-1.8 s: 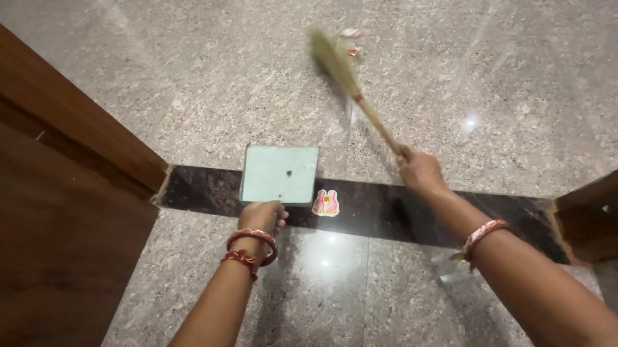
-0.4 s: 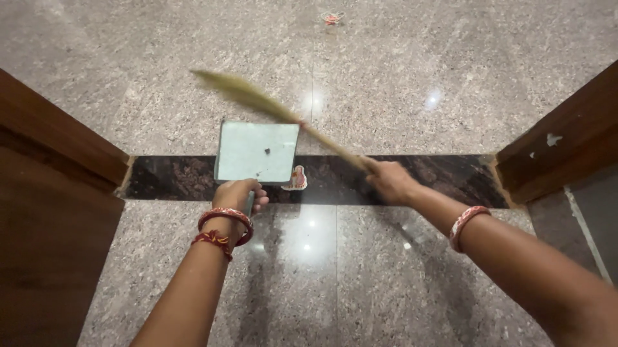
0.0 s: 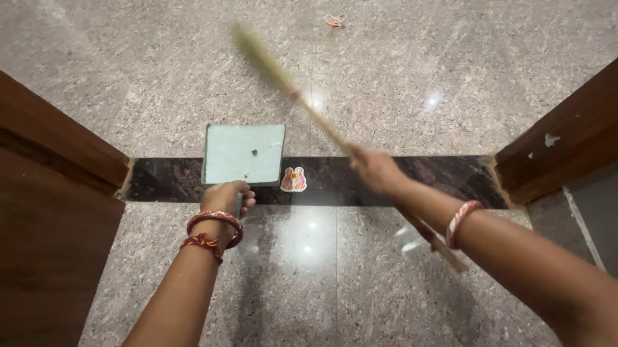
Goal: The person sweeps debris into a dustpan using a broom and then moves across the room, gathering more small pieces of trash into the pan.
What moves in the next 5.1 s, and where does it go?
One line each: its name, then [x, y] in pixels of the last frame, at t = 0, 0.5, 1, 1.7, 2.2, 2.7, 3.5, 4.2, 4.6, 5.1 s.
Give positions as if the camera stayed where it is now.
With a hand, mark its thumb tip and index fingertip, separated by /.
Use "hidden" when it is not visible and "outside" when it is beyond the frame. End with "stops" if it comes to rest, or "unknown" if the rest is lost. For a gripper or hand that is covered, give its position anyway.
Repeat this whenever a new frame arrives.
straw broom: [295, 95] [295, 92] [303, 90] [264, 134] [272, 126] [295, 124] [312, 92] [288, 88] [260, 91] [239, 92]
pale green dustpan: [244, 154] [238, 153] [251, 148] [302, 117] [312, 105] [347, 94] [380, 87] [325, 54] [295, 36] [258, 48]
left hand: [244, 188]/[247, 188] [239, 187]/[240, 189] [250, 182]/[250, 184] [300, 149]/[303, 154] [306, 132]/[307, 141] [337, 121]/[337, 131] [362, 105]/[357, 110] [328, 76]/[324, 85] [296, 66]/[294, 74] [260, 78]/[264, 84]
right hand: [352, 157]/[347, 146] [346, 157]/[345, 157] [347, 155]/[348, 157] [336, 166]/[330, 163] [348, 179]/[345, 169] [360, 176]/[358, 165] [370, 156]/[374, 149] [346, 132]/[348, 128] [326, 121]/[327, 115] [326, 112]/[327, 98]

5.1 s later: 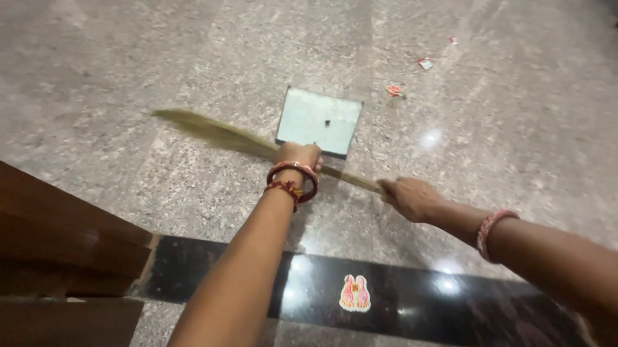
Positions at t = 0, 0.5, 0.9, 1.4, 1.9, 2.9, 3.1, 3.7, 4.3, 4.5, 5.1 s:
straw broom: [281, 155] [315, 157] [381, 103] [428, 103] [430, 117] [400, 122] [430, 102] [390, 97] [355, 111] [302, 128] [347, 125]
pale green dustpan: [320, 121] [300, 142] [327, 150] [350, 151] [346, 160] [359, 159] [351, 156] [329, 158] [315, 157] [321, 155] [333, 150]
crumpled orange wrapper: [394, 91] [394, 91] [394, 91] [439, 81] [448, 78] stops
left hand: [316, 154]/[319, 161] [298, 173]/[298, 180] [319, 179]/[319, 187] [341, 183]/[341, 189] [338, 190]/[338, 194] [346, 192]/[345, 195] [338, 189]/[338, 193] [319, 192]/[317, 197] [306, 191]/[306, 197] [311, 190]/[311, 195] [322, 185]/[323, 190]
right hand: [380, 196]/[379, 177] [373, 197]/[371, 189] [424, 174]/[420, 173] [460, 171]/[456, 167] [467, 191]/[466, 183] [440, 187]/[433, 179] [448, 175]/[443, 167] [421, 170]/[416, 165] [390, 189]/[386, 187] [384, 205]/[379, 206] [400, 198]/[391, 186]

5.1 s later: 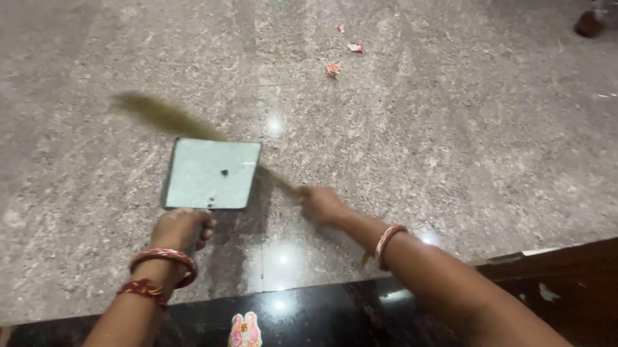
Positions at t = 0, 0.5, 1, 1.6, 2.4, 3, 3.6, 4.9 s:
straw broom: [229, 142] [155, 198] [207, 118] [276, 119] [302, 98] [286, 100] [286, 56] [280, 57]
pale green dustpan: [211, 173] [206, 171] [198, 176] [233, 156] [249, 112] [245, 79] [214, 74] [189, 92]
left hand: [206, 214]/[208, 219] [203, 210]/[200, 215] [195, 216]/[195, 222] [227, 194]/[228, 202] [243, 142]/[243, 148] [241, 105]/[242, 116] [211, 102]/[216, 114] [186, 122]/[189, 128]
right hand: [302, 205]/[296, 193] [257, 218]/[253, 216] [273, 167]/[272, 166] [327, 178]/[328, 174] [344, 166]/[339, 168] [325, 143]/[328, 145] [304, 124]/[308, 128] [264, 114]/[264, 118]

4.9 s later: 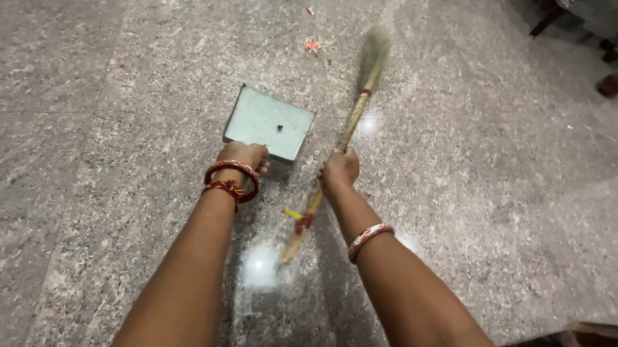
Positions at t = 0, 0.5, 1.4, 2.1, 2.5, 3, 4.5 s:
straw broom: [366, 93] [330, 118] [419, 110] [548, 220] [460, 132] [401, 112] [349, 68]
pale green dustpan: [269, 123] [251, 114] [282, 118] [334, 143] [360, 141] [309, 121] [196, 108]
left hand: [262, 156]/[265, 163] [242, 149]/[245, 156] [271, 152]/[274, 159] [318, 167]/[319, 173] [342, 169]/[342, 174] [297, 152]/[300, 155] [215, 130]/[217, 141]
right hand: [339, 149]/[335, 152] [275, 174]/[283, 172] [368, 156]/[372, 148] [460, 208]/[488, 215] [423, 183]/[427, 171] [382, 169]/[380, 159] [344, 103]/[344, 109]

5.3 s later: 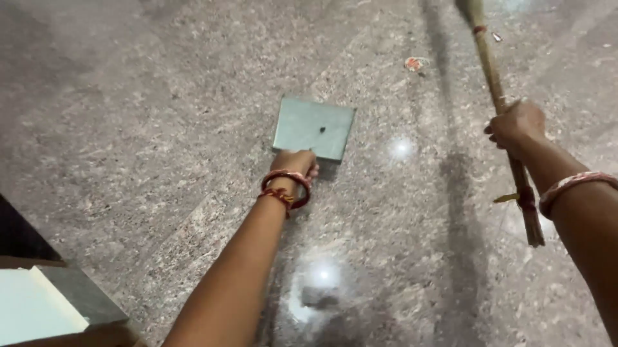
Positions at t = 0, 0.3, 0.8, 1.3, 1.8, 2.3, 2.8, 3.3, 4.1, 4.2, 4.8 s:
straw broom: [479, 30] [426, 62] [374, 160] [435, 101] [444, 93] [477, 102] [414, 111] [368, 111] [353, 133] [358, 129] [398, 92]
pale green dustpan: [313, 128] [311, 130] [329, 167] [352, 156] [357, 162] [360, 164] [368, 161] [331, 161] [328, 159] [325, 159] [274, 160]
crumpled orange wrapper: [413, 64] [413, 64] [413, 64] [527, 31] hidden hidden hidden hidden hidden hidden [546, 23]
left hand: [312, 162]/[316, 168] [314, 175]/[319, 180] [327, 207]/[331, 208] [350, 197]/[354, 201] [353, 202]/[356, 205] [355, 202]/[359, 206] [364, 199]/[368, 201] [332, 201]/[336, 204] [330, 200]/[333, 201] [328, 199]/[331, 201] [281, 188]/[289, 197]
right hand: [485, 121]/[493, 122] [467, 147]/[466, 142] [472, 211]/[461, 202] [490, 183]/[480, 181] [484, 172]/[477, 173] [519, 185]/[514, 178] [472, 181]/[470, 172] [430, 177]/[429, 168] [435, 183]/[428, 175] [444, 177]/[434, 172] [448, 156]/[445, 151]

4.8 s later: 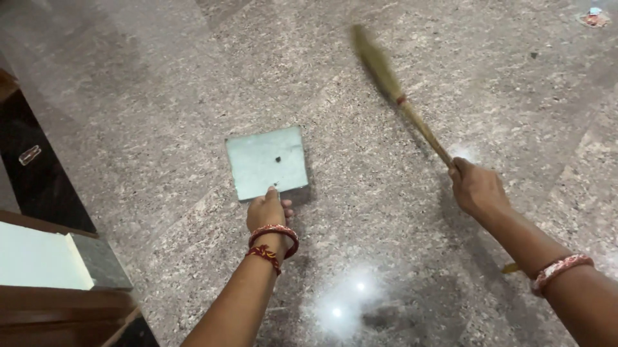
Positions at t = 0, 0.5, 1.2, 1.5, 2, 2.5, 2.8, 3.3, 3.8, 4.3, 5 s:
straw broom: [401, 100] [291, 151] [345, 109] [471, 88] [493, 116] [476, 154] [514, 110] [554, 127] [448, 128] [401, 119] [362, 103]
pale green dustpan: [267, 163] [238, 153] [254, 154] [289, 160] [338, 160] [345, 166] [367, 163] [362, 165] [332, 143] [276, 104] [243, 112]
left hand: [271, 189]/[279, 198] [243, 178]/[258, 189] [256, 178]/[270, 189] [287, 186]/[300, 198] [329, 187]/[339, 202] [335, 193]/[345, 209] [354, 191]/[365, 207] [349, 191]/[361, 208] [318, 164]/[330, 186] [265, 122]/[279, 146] [242, 128]/[259, 148]
right hand: [451, 168]/[452, 163] [370, 194]/[364, 192] [396, 168]/[395, 167] [490, 158]/[493, 157] [536, 199]/[530, 196] [552, 249]/[543, 231] [551, 213]/[547, 203] [603, 226]/[596, 226] [496, 212]/[491, 206] [455, 197]/[452, 191] [412, 193]/[409, 191]

